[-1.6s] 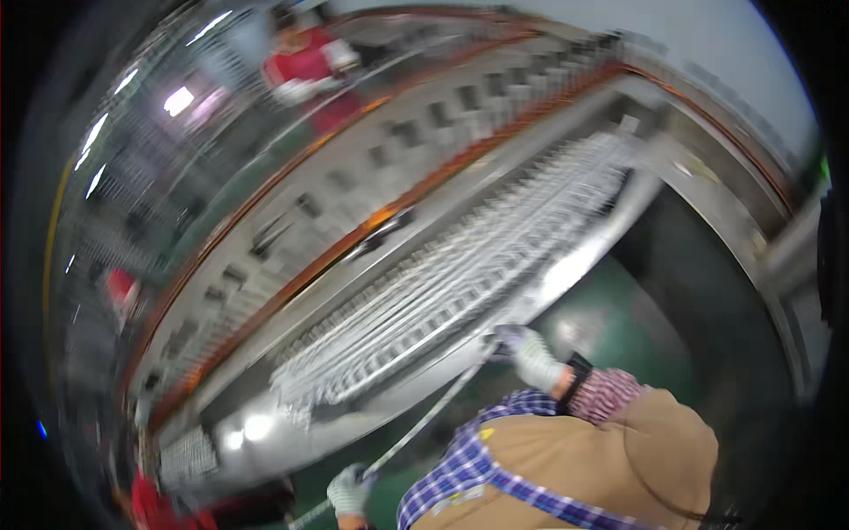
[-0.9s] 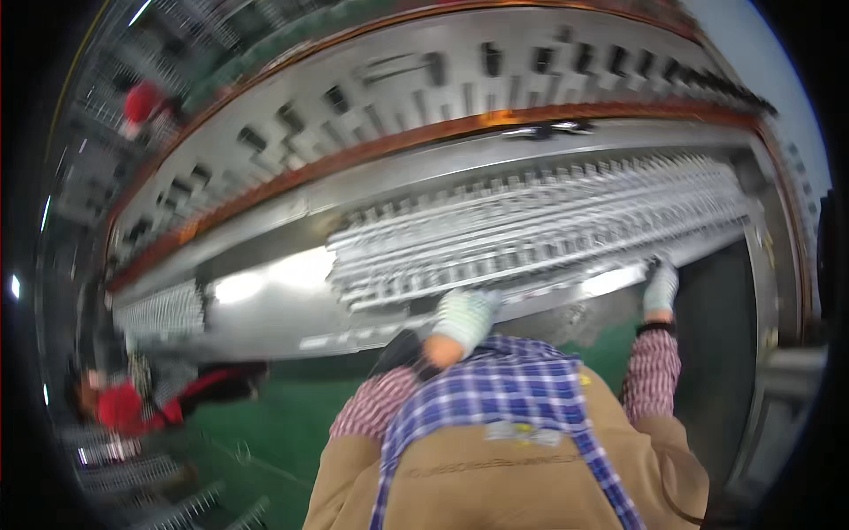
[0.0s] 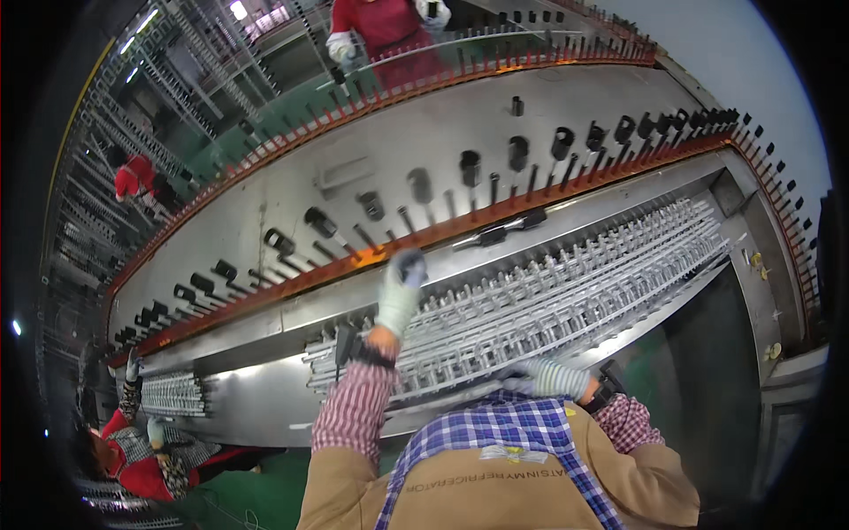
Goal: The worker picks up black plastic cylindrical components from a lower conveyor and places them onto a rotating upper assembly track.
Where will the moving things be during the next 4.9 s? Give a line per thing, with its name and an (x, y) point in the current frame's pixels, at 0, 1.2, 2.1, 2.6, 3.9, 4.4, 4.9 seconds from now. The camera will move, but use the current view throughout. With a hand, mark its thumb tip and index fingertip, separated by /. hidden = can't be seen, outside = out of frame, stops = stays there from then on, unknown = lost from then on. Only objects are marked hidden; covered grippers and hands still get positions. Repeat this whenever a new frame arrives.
long metal peg rack: (491, 387) (488, 388) (488, 388) (501, 372) (534, 383) (552, 384) (516, 373)
black plastic cylinder: hidden (517, 268) (321, 405) (322, 410) (284, 428) (296, 422) (313, 412)
black plastic cylinder: hidden (505, 302) (353, 455) (359, 412) (316, 427) (332, 418) (352, 407)
black plastic cylinder: hidden (607, 145) (484, 349) (431, 382) (347, 427) (365, 430) (392, 397)
black plastic cylinder: hidden hidden hidden hidden (582, 165) (665, 160) (561, 271)
left hand: (420, 273)/(412, 260) (521, 288)/(519, 278) (369, 421)/(355, 419) (383, 403)/(379, 397) (360, 427)/(349, 421) (376, 427)/(364, 428) (421, 394)/(418, 398)
right hand: (507, 386)/(504, 376) (614, 153)/(612, 157) (450, 378)/(452, 383) (418, 406)/(429, 404) (562, 173)/(570, 164) (657, 154)/(656, 157) (549, 308)/(541, 311)

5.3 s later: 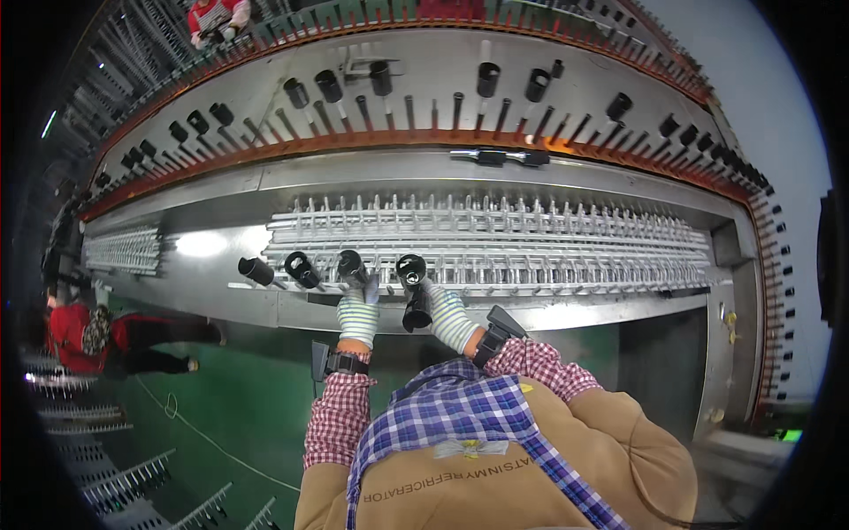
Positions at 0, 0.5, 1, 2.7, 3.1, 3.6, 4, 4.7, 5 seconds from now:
long metal peg rack: (484, 293) (524, 289) (549, 292) (521, 287) (537, 283) (546, 292) (587, 300) (588, 306) (564, 291)
black plastic cylinder: (255, 270) (252, 262) (238, 280) (264, 256) (263, 251) (256, 255) (311, 266) (364, 232) (334, 229)
black plastic cylinder: (301, 269) (294, 262) (272, 282) (300, 256) (299, 251) (286, 258) (348, 272) (401, 245) (360, 235)
black plastic cylinder: (350, 266) (339, 261) (303, 285) (338, 259) (337, 252) (315, 261) (371, 280) (418, 260) (379, 244)
black plastic cylinder: (411, 270) (391, 263) (337, 290) (381, 260) (379, 254) (345, 265) (392, 285) (435, 273) (401, 254)
black plastic cylinder: (417, 313) (451, 265) (378, 294) (430, 260) (427, 253) (381, 267) (413, 289) (452, 283) (427, 263)
black plastic cylinder: hidden hidden hidden (498, 268) (485, 261) (422, 272) (435, 294) (470, 290) (458, 273)
black plastic cylinder: hidden hidden hidden (496, 308) (554, 269) (467, 273) (460, 298) (487, 295) (489, 277)
black plastic cylinder: hidden hidden hidden hidden hidden hidden (686, 138) (737, 179) (669, 206)
left hand: (376, 281)/(360, 292) (368, 273)/(362, 281) (339, 297)/(317, 294) (457, 273)/(440, 273) (455, 265)/(438, 267) (415, 277)/(404, 275) (467, 302)/(449, 295) (505, 286)/(496, 285) (517, 273)/(511, 276)
right hand: (415, 299)/(412, 282) (446, 296)/(451, 282) (633, 173)/(632, 171) (503, 276)/(492, 282) (534, 277)/(531, 277) (619, 242)/(610, 238) (685, 150)/(682, 153) (722, 176)/(718, 179) (661, 231)/(650, 230)

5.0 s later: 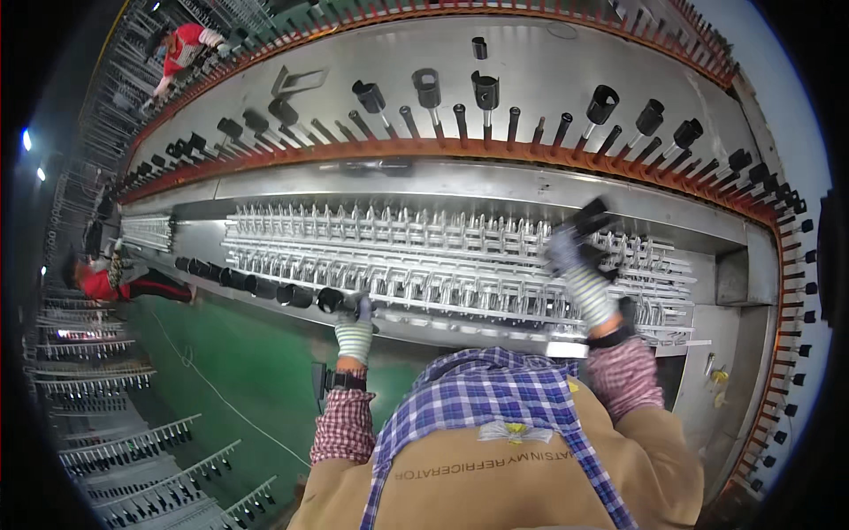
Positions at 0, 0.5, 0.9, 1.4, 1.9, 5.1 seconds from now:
long metal peg rack: (411, 325) (392, 305) (417, 299) (404, 307) (428, 331) (406, 293)
black plastic cylinder: (233, 280) (245, 271) (244, 266) (240, 276) hidden hidden
black plastic cylinder: (260, 286) (275, 275) (272, 269) (262, 280) hidden hidden
black plastic cylinder: (295, 295) (315, 281) (309, 272) (288, 285) (300, 287) (316, 267)
black plastic cylinder: (332, 301) (361, 282) (351, 273) (319, 287) (322, 295) (339, 273)
black plastic cylinder: (588, 219) (406, 295) (403, 282) (354, 297) (349, 306) (366, 279)
black plastic cylinder: (600, 262) (411, 334) (461, 296) (399, 305) (380, 317) (396, 287)
black plastic cylinder: hidden hidden hidden hidden (752, 207) (429, 294)
left hand: (364, 299)/(367, 300) (384, 297)/(369, 289) (377, 284)/(372, 287) (357, 296)/(345, 288) (391, 319)/(373, 310) (425, 302)/(408, 292)
right hand: (563, 257)/(555, 255) (410, 317)/(414, 309) (443, 320)/(450, 313) (664, 208)/(664, 205) (747, 187)/(740, 182) (699, 196)/(703, 193)

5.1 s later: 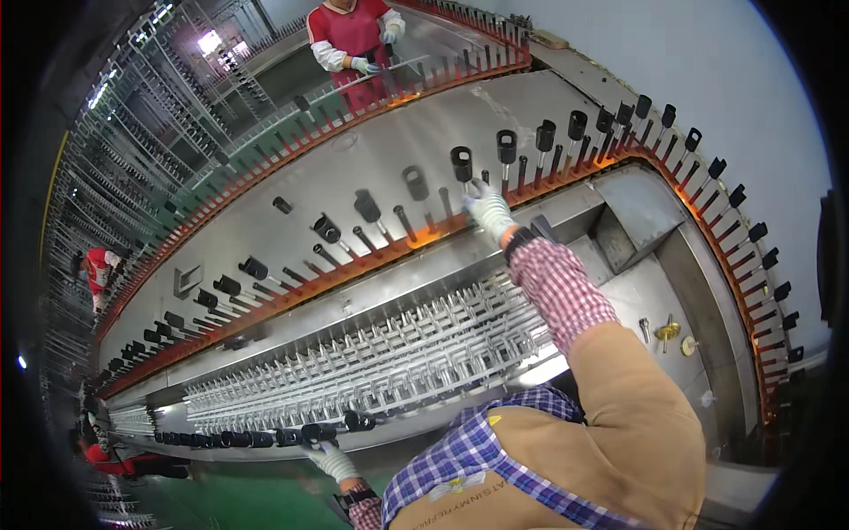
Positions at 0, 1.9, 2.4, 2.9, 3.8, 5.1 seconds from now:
long metal peg rack: (299, 439) (266, 370) (256, 380) (244, 380) (250, 351) (108, 433)
black plastic cylinder: (220, 440) (186, 348) hidden hidden hidden hidden
black plastic cylinder: (239, 440) (205, 351) hidden hidden hidden hidden
black plastic cylinder: (261, 439) (230, 357) (224, 368) (211, 357) (254, 339) (145, 495)
black plastic cylinder: (288, 437) (262, 361) (248, 375) (234, 369) (294, 348) (133, 489)
black plastic cylinder: (318, 432) (297, 362) (277, 379) (263, 381) (334, 356) (119, 479)
black plastic cylinder: (358, 421) (349, 359) (315, 381) (302, 391) (379, 359) (98, 465)
black plastic cylinder: (462, 163) (406, 353) (362, 384) (353, 401) (421, 365) (74, 448)
black plastic cylinder: hidden (467, 331) (418, 380) (419, 405) (466, 369) hidden
black plastic cylinder: hidden hidden hidden (584, 211) (500, 374) hidden
left hand: (318, 440)/(301, 437) (331, 367)/(330, 373) (315, 382)/(302, 376) (308, 380)/(302, 375) (229, 342)/(243, 333) (190, 500)/(193, 492)
right hand: (469, 198)/(478, 189) (445, 350)/(450, 362) (569, 212)/(567, 217) (564, 242)/(564, 235) (528, 384)/(531, 366) (122, 471)/(122, 470)

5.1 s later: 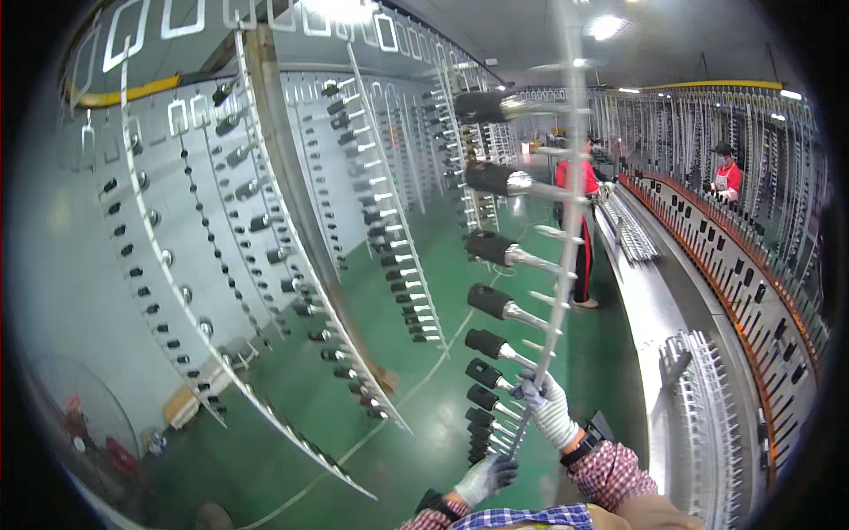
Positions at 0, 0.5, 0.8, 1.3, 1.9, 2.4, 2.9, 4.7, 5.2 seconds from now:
long metal peg rack: (556, 325) (373, 236) (345, 216) (399, 224) hidden hidden hidden hidden hidden
long metal peg rack: hidden hidden hidden hidden (681, 429) (657, 447) (671, 506) (648, 509) (632, 482)
black plastic cylinder: (483, 372) (332, 230) (317, 233) hidden hidden hidden hidden hidden hidden
black plastic cylinder: (486, 343) (315, 198) (302, 201) hidden hidden hidden hidden hidden hidden
black plastic cylinder: (490, 301) (301, 167) (288, 170) hidden hidden hidden hidden hidden hidden
black plastic cylinder: (488, 246) (286, 138) (277, 139) hidden hidden hidden hidden hidden hidden
black plastic cylinder: (490, 178) (275, 113) (267, 110) hidden hidden hidden hidden hidden hidden
black plastic cylinder: (480, 107) (333, 85) (258, 87) hidden hidden hidden hidden hidden hidden
left hand: (497, 455)/(512, 460) (387, 469)/(396, 465) (382, 467)/(390, 465) (450, 419)/(458, 421) (644, 349)/(642, 351) (659, 340)/(660, 340) (660, 304)/(659, 303) (773, 332)/(772, 331) (768, 353)/(772, 350)
right hand: (527, 384)/(524, 377) (359, 232)/(361, 230) (327, 199)/(333, 204) (435, 321)/(427, 313) (684, 460)/(677, 466) (676, 454)/(669, 459) (712, 503)/(711, 501) (722, 445)/(714, 448) unknown

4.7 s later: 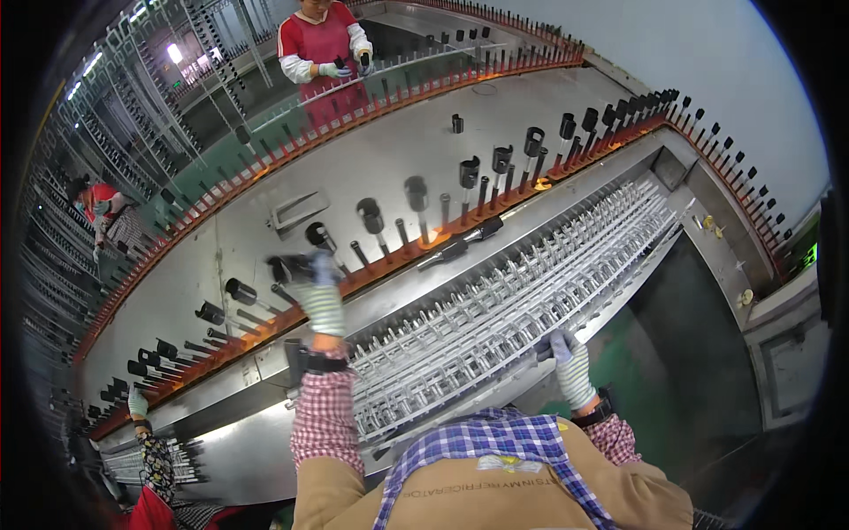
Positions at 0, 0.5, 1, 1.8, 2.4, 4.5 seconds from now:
long metal peg rack: (531, 355) (500, 391) (500, 391) (500, 391) (521, 370) (524, 357)
black plastic cylinder: (289, 269) (312, 260) (326, 493) (336, 464) (317, 461) (320, 439)
black plastic cylinder: hidden (324, 294) (356, 506) (384, 452) (358, 447) (361, 423)
black plastic cylinder: hidden hidden (533, 203) (455, 400) (401, 428) (400, 403)
left hand: (329, 253)/(324, 255) (365, 265)/(353, 255) (357, 463)/(356, 463) (404, 444)/(397, 438) (397, 445)/(375, 449) (429, 409)/(416, 415)
right hand: (558, 333)/(547, 339) (540, 200)/(540, 198) (503, 223)/(502, 229) (434, 427)/(439, 427) (511, 230)/(512, 228) (490, 372)/(492, 370)

